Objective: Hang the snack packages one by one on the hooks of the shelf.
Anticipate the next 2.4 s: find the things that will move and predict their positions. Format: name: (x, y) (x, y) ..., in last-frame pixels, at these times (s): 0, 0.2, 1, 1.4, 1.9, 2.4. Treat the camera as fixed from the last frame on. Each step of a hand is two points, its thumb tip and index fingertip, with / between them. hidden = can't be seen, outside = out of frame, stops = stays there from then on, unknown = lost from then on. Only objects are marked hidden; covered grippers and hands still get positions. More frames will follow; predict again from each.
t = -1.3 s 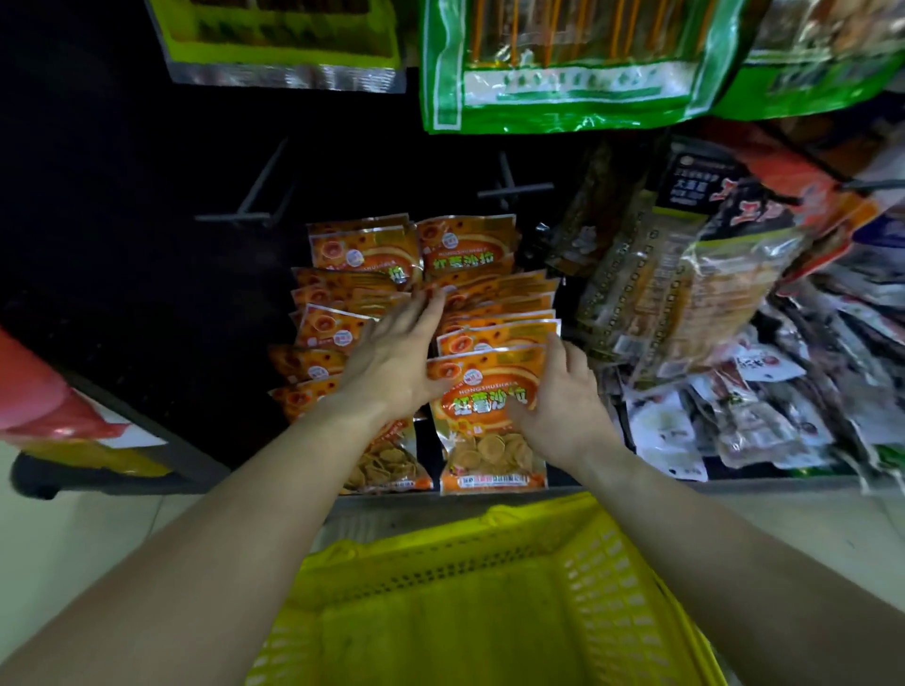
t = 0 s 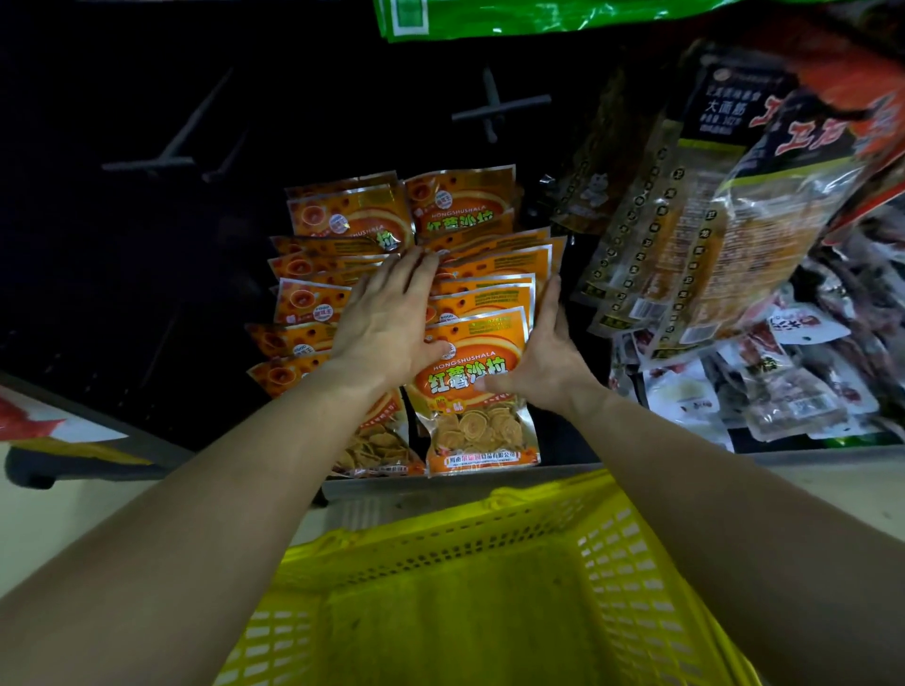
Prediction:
left hand: (452, 346)/(429, 244) (450, 346)/(429, 242) (460, 334)/(431, 216) (459, 329)/(435, 220) (473, 336)/(462, 231) (449, 338)/(417, 233)
right hand: (477, 385)/(558, 270) (467, 384)/(538, 277) (472, 384)/(536, 265) (460, 378)/(532, 259) (466, 380)/(539, 259) (468, 367)/(511, 243)

